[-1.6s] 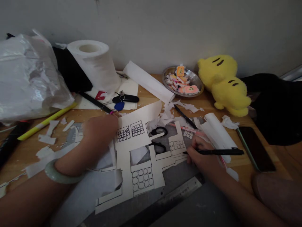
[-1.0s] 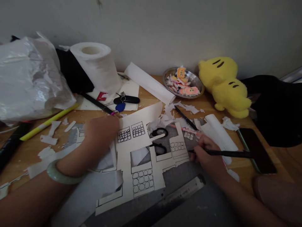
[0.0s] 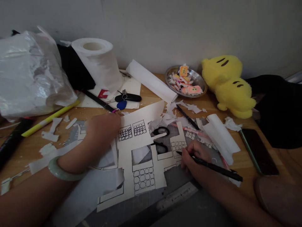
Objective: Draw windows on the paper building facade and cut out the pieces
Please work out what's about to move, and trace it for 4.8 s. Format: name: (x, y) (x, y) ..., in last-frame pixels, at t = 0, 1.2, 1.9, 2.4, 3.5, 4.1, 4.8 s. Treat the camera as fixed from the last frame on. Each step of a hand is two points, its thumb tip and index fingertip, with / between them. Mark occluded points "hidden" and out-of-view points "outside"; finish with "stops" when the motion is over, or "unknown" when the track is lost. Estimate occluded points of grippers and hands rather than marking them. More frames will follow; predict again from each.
black pen: (210, 166) (215, 162) (213, 161) (217, 158) (218, 154) (215, 150) (214, 146)
right hand: (181, 148)/(188, 157) (185, 148)/(194, 155) (185, 151)/(192, 155) (188, 147)/(196, 153) (193, 147)/(199, 151) stops

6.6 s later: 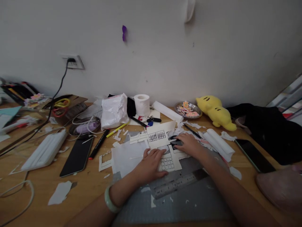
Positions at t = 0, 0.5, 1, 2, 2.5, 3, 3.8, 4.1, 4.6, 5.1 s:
paper building facade with drawn windows: (163, 146) (163, 146) (161, 147) (161, 147) (161, 147) (160, 147) (161, 147) (161, 147) (159, 145) (155, 136)
black-handled scissors: (175, 141) (180, 134) (179, 133) (214, 115) (202, 115) (174, 129) (188, 147) (186, 148) (183, 148) (189, 137)
crumpled white paper scraps: (179, 129) (179, 129) (179, 129) (208, 109) (187, 121) hidden hidden hidden hidden hidden
left hand: (166, 173)/(166, 151) (165, 171)/(165, 152) (165, 170)/(165, 152) (164, 169)/(164, 151) (163, 170)/(163, 148) (163, 160)/(159, 143) (165, 175)/(161, 146) (165, 173)/(161, 146) (166, 169)/(164, 149) (167, 169)/(169, 155)
right hand: (175, 145)/(174, 139) (184, 133)/(182, 133) (177, 137)/(176, 135) (198, 113)/(206, 105) (194, 121)/(198, 117) (172, 136)/(173, 130) (179, 147)/(179, 154) (176, 149)/(175, 154) (172, 151)/(172, 149) (170, 139)/(171, 136)

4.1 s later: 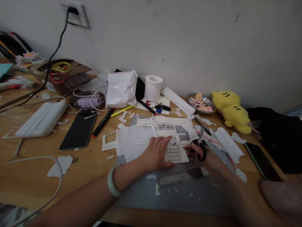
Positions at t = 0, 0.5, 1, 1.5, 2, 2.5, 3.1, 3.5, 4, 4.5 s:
paper building facade with drawn windows: (172, 139) (171, 136) (170, 127) (163, 129) (163, 127) (162, 125) (163, 127) (163, 127) (165, 128) (165, 130)
black-handled scissors: (200, 144) (196, 143) (210, 133) (190, 140) (185, 155) (170, 160) (172, 154) stops
left hand: (173, 165)/(171, 137) (176, 162)/(176, 142) (181, 164)/(181, 149) (169, 141)/(172, 147) (167, 137)/(164, 149) (166, 135)/(163, 147) (167, 137)/(164, 147) (167, 137)/(163, 148) (168, 141)/(165, 150) (167, 142)/(162, 152)
right hand: (190, 144)/(186, 148) (186, 145)/(184, 143) (190, 133)/(190, 130) (179, 141)/(180, 139) (182, 156)/(171, 165) (171, 159)/(161, 171) (171, 156)/(164, 164) (168, 158)/(165, 167) (172, 152)/(163, 162) (172, 152)/(166, 162)

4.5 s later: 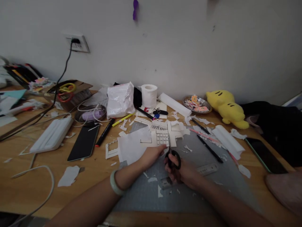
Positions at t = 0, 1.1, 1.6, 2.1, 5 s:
paper building facade with drawn windows: (161, 132) (163, 135) (163, 133) (163, 134) (169, 144)
black-handled scissors: (171, 154) (174, 153) (174, 151) (179, 151) (185, 158)
left hand: (165, 144)/(160, 155) (166, 150)/(161, 156) (165, 148)/(160, 155) (164, 149)/(159, 154) (166, 162)/(167, 163)
right hand: (168, 153)/(165, 163) (172, 147)/(169, 162) (173, 147)/(171, 160) (179, 148)/(179, 161) (184, 160)/(191, 165)

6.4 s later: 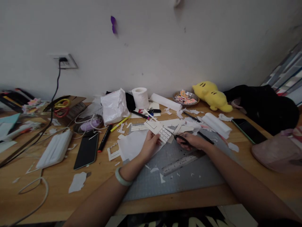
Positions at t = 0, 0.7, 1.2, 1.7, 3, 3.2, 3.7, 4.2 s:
paper building facade with drawn windows: (164, 131) (165, 130) (163, 129) (159, 126) (164, 128) stops
black-handled scissors: (177, 137) (178, 139) (178, 137) (180, 142) (178, 145) stops
left hand: (160, 134)/(158, 132) (162, 135)/(157, 129) (163, 137)/(158, 127) (158, 133)/(151, 123) (163, 137)/(156, 127) stops
right hand: (176, 138)/(182, 143) (175, 141)/(182, 144) (176, 139)/(181, 147) (179, 145)/(185, 153) (174, 148)/(184, 153) stops

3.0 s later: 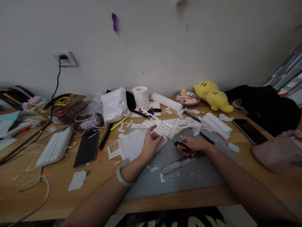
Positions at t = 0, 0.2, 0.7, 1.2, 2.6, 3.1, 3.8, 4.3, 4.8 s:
black-handled scissors: (178, 144) (178, 144) (178, 145) (178, 145) (179, 143) (176, 143) (169, 144) stops
left hand: (163, 136)/(157, 126) (163, 136)/(156, 126) (160, 135)/(155, 126) (161, 136)/(157, 127) (158, 133)/(155, 130) (160, 134)/(159, 130) (163, 137)/(161, 133) (162, 136)/(160, 131) (165, 138)/(164, 134)
right hand: (174, 147)/(185, 153) (175, 148)/(185, 152) (175, 148)/(185, 151) (174, 148)/(186, 152) (175, 144)/(183, 148) (170, 145)/(179, 152) (165, 143)/(164, 153) (163, 144)/(164, 154) (165, 141)/(163, 153)

